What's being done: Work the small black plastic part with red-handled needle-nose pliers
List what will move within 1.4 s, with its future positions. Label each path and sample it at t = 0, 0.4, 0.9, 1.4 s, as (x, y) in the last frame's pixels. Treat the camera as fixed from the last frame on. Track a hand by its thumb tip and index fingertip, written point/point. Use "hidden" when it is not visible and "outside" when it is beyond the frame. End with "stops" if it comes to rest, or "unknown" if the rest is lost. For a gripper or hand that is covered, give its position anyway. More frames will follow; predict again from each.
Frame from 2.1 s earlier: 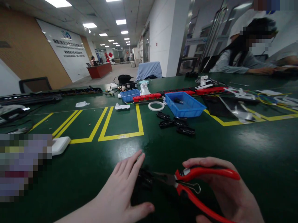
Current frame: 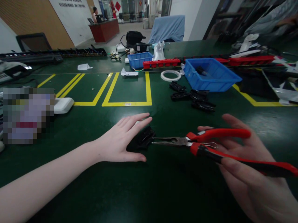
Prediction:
red-handled needle-nose pliers: (205, 144) (196, 140) (195, 140) (194, 141)
left hand: (147, 157)/(152, 118) (145, 151)/(155, 127) (144, 148)/(151, 133) (139, 140)/(146, 135)
right hand: (215, 150)/(224, 117) (208, 136)/(200, 128) (206, 137)/(199, 129) (203, 137)/(200, 129)

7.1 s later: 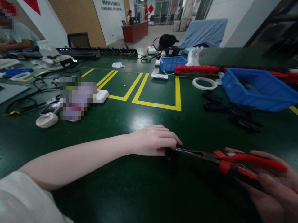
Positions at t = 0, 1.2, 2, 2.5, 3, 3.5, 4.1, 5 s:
red-handled needle-nose pliers: hidden (241, 151) (211, 142) (223, 143) (226, 149) (226, 160) (221, 161) (219, 162)
small black plastic part: (171, 155) (172, 152) (179, 147) (177, 147) (179, 145) (176, 141) stops
left hand: (172, 150)/(173, 152) (177, 167)/(176, 150) (171, 146)/(179, 148) (178, 156)/(181, 148) (175, 149)/(184, 150) (174, 143)/(182, 146) (172, 142)/(180, 145) (173, 146)/(185, 141)

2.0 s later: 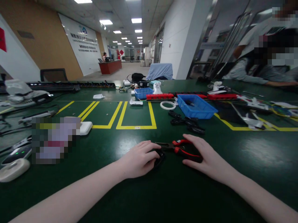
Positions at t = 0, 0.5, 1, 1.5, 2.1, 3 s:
red-handled needle-nose pliers: (179, 148) (186, 147) (187, 150) (187, 159) (186, 160) (186, 162)
small black plastic part: (159, 159) (157, 159) (158, 157) (156, 154) stops
left hand: (153, 160)/(159, 159) (159, 166)/(160, 159) (156, 161)/(162, 160) (154, 156)/(160, 157) (153, 156)/(159, 157) (155, 159)/(162, 152)
right hand: (184, 159)/(183, 136) (185, 153)/(184, 143) (190, 157)/(187, 144) (189, 165)/(184, 148) (188, 167)/(183, 151) (188, 170)/(182, 156)

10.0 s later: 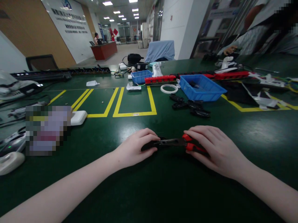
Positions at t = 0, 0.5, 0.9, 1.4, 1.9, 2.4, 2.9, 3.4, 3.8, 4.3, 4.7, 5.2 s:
red-handled needle-nose pliers: (189, 142) (189, 146) (189, 146) (189, 146) (190, 145) (186, 145) (189, 145) (185, 145) (187, 146) stops
left hand: (155, 149)/(161, 141) (154, 150)/(160, 147) (154, 150)/(160, 148) (156, 151)/(160, 148) (155, 149)/(159, 147) (155, 150)/(157, 148) (155, 150)/(158, 147) (155, 150)/(155, 148) (155, 152)/(157, 149) (155, 151)/(156, 147) (155, 152)/(158, 148) (156, 153)/(159, 148)
right hand: (191, 148)/(185, 133) (189, 152)/(184, 138) (189, 151)/(185, 137) (189, 153)/(185, 138) (192, 151)/(186, 137) (187, 152)/(183, 137) (189, 151)/(186, 137) (186, 151)/(184, 137) stops

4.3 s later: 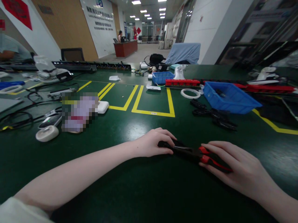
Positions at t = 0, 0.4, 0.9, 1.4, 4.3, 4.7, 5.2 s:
red-handled needle-nose pliers: (206, 156) (208, 156) (208, 157) (209, 156) (206, 158) (194, 131) (186, 124)
small black plastic part: (171, 146) (172, 146) (171, 146) (171, 146) (179, 148) (168, 136) (172, 132)
left hand: (172, 153)/(173, 150) (173, 154)/(175, 150) (173, 155)/(176, 151) (174, 155)/(176, 151) (176, 154)/(182, 151) (169, 137)/(171, 137) (170, 133)/(172, 134)
right hand: (206, 160)/(203, 147) (207, 160)/(203, 146) (208, 160)/(204, 147) (210, 161)/(206, 145) (216, 159)/(204, 146) (200, 127)/(185, 123) (188, 122)/(180, 119)

